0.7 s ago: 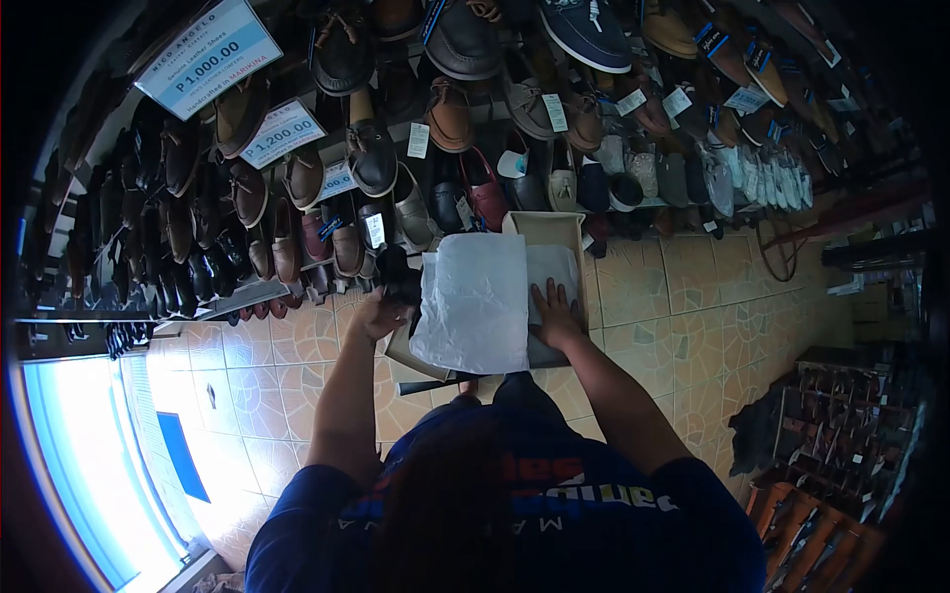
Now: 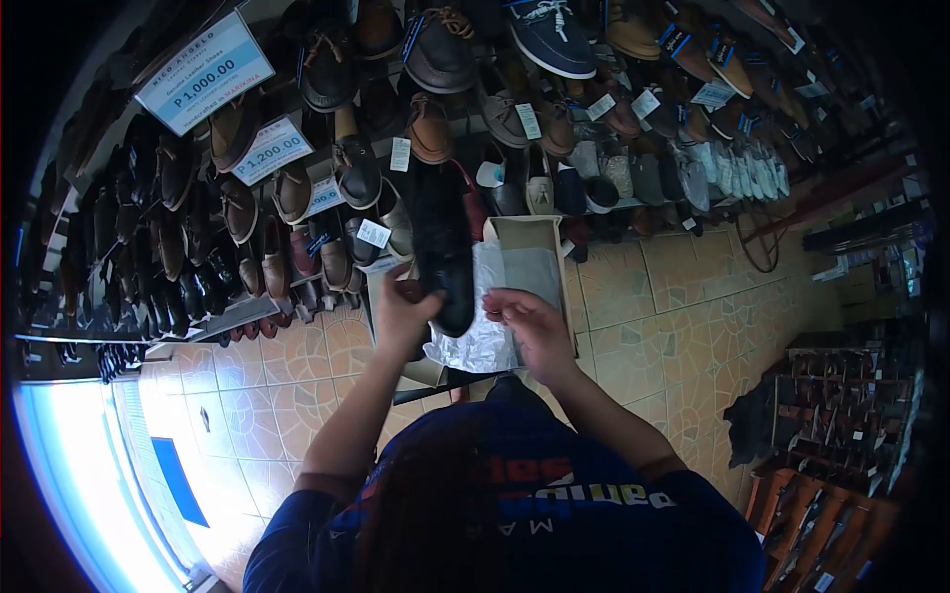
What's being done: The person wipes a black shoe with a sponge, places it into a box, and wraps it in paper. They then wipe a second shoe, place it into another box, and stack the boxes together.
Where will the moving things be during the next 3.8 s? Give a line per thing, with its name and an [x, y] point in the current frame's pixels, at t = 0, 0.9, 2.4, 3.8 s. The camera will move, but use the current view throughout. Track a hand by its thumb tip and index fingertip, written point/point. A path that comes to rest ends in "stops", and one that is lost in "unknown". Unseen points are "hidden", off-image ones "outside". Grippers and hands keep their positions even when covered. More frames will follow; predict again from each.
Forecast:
black leather shoe: [442, 249] [524, 300] hidden hidden
white wrapping paper: [484, 314] [485, 304] [543, 284] [538, 299]
left hand: [442, 296]/[409, 270] [454, 340]/[459, 354] [536, 328]/[534, 292] [559, 316]/[548, 266]
right hand: [507, 309]/[496, 292] [537, 296]/[530, 297] [527, 342]/[541, 312] [561, 287]/[574, 262]

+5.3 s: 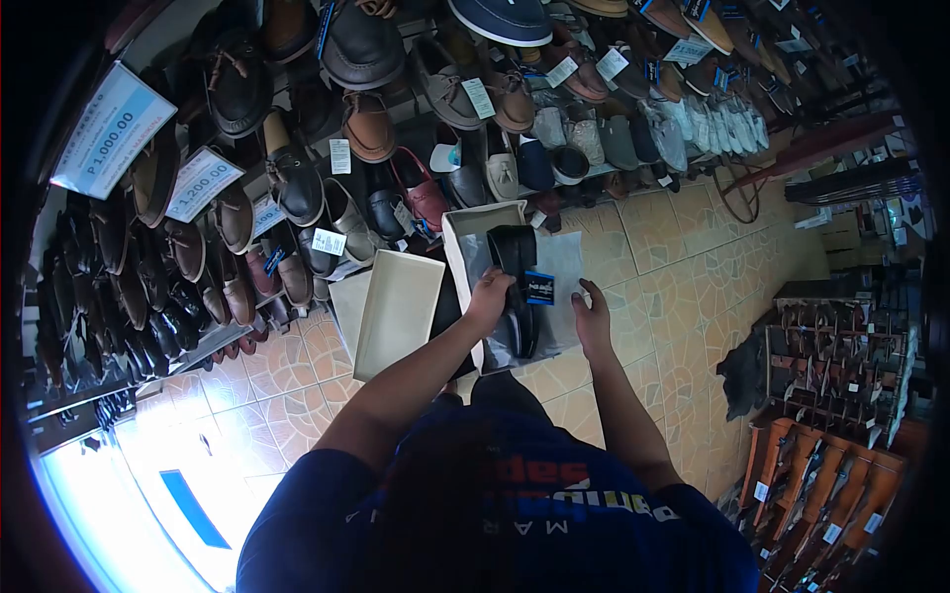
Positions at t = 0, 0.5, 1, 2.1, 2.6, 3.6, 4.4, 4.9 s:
black leather shoe with blue tag: [515, 289] [522, 284] [516, 276] [496, 282] [496, 282] hidden hidden hidden
beige shoebox lid: [398, 314] [398, 314] [398, 314] [401, 320] [408, 273] [499, 288] [498, 271] [496, 274]
left hand: [508, 276]/[512, 279] [510, 272]/[505, 266] [507, 278]/[509, 271] [366, 363]/[355, 358] [425, 368]/[399, 326] [477, 316]/[472, 328] [468, 286]/[479, 306] [482, 311]/[486, 313]
right hand: [573, 296]/[580, 281] [557, 298]/[556, 296] [524, 314]/[541, 279] [523, 329]/[528, 286] [488, 326]/[522, 271] [547, 315]/[552, 328] [553, 288]/[539, 302] [561, 306]/[549, 295]

